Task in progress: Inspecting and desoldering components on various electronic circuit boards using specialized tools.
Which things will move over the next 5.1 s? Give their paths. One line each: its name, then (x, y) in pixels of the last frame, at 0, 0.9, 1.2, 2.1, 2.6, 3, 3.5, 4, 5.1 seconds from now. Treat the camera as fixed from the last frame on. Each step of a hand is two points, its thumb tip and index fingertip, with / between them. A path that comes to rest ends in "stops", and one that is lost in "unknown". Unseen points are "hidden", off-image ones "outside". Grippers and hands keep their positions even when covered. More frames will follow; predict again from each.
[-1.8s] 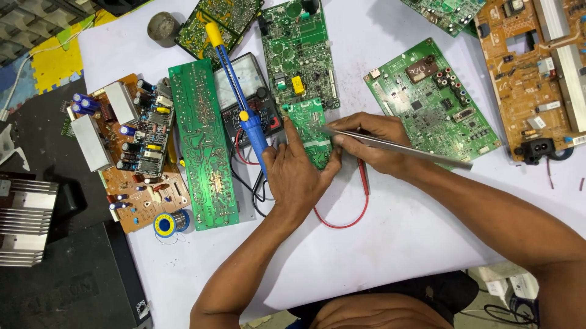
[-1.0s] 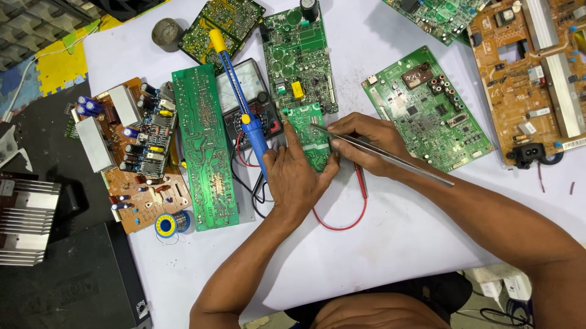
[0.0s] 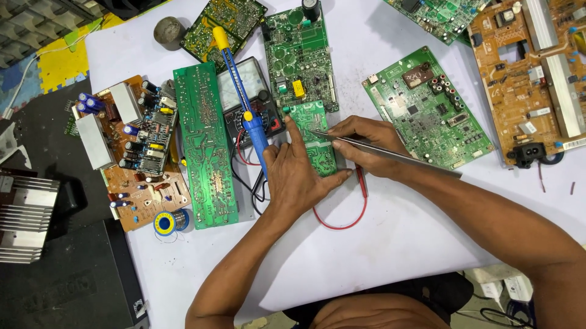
long metal tweezers: (385, 153) (392, 150) (398, 150) (392, 147) (393, 147) (395, 141) (389, 146) (386, 152) (396, 146)
left hand: (346, 171)/(285, 118) (349, 176)/(289, 120) (348, 176)/(289, 119) (351, 174)/(298, 118) (353, 169)/(290, 123) stops
right hand: (334, 142)/(334, 140) (340, 141)/(340, 137) (339, 143)/(339, 139) (341, 131)/(338, 124) (336, 135)/(334, 130) (335, 138)/(333, 133) (335, 135)/(335, 128) (332, 141)/(331, 135) (335, 142)/(334, 137)

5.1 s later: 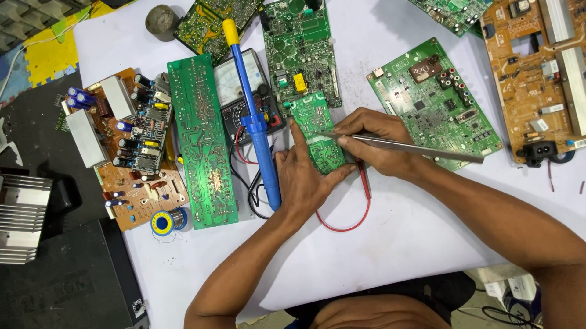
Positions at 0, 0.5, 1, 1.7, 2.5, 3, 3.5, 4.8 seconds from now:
long metal tweezers: (401, 146) (384, 156) (393, 151) (388, 148) (388, 152) (402, 149) (403, 143) (387, 132)
small green circuit board with white stripe: (318, 133) (316, 133) (318, 133) (314, 128) (312, 125) stops
right hand: (337, 142)/(336, 136) (330, 149)/(329, 143) (334, 141)/(333, 134) (333, 142)/(331, 132) (333, 144)/(335, 143) (339, 149)/(341, 149) (340, 153)/(341, 151) (333, 117)/(329, 108)

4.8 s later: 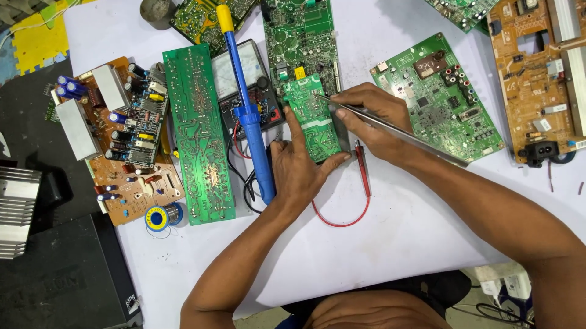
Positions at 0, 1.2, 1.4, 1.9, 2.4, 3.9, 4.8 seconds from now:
long metal tweezers: (392, 129) (396, 130) (393, 130) (391, 131) (396, 129) (396, 139) (382, 146)
right hand: (337, 113)/(332, 103) (336, 116)/(335, 111) (334, 119)/(333, 114) (337, 115)/(336, 108) (338, 117)/(335, 110) (333, 125)/(328, 118) (328, 130)/(324, 114)

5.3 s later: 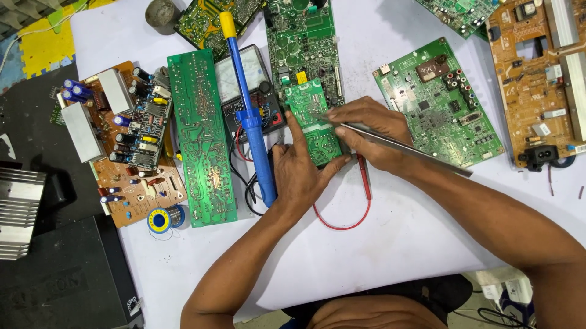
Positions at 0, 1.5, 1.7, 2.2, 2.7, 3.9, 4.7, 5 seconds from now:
long metal tweezers: (394, 144) (382, 145) (384, 142) (393, 147) (394, 148) (422, 131) (394, 131) (389, 139)
right hand: (333, 129)/(329, 122) (335, 130)/(330, 123) (334, 131)/(332, 124) (335, 136)/(331, 131) (337, 145)/(334, 140) (358, 141)/(355, 138) (346, 124)/(343, 114) (335, 127)/(332, 118)

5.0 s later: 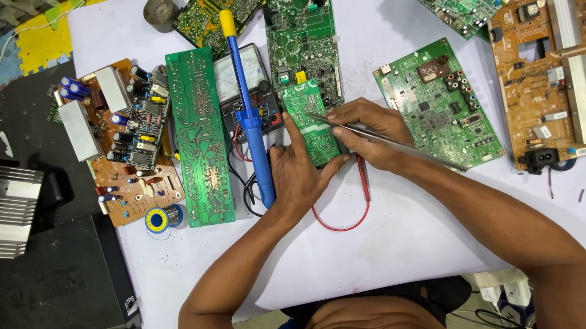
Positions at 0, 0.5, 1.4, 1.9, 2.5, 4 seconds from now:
long metal tweezers: (388, 142) (370, 156) (386, 142) (380, 143) (380, 145) (378, 140)
right hand: (334, 129)/(330, 120) (323, 136)/(316, 124) (334, 133)/(330, 127) (333, 133)/(328, 123) (333, 135)/(325, 125) (337, 132)/(330, 115)

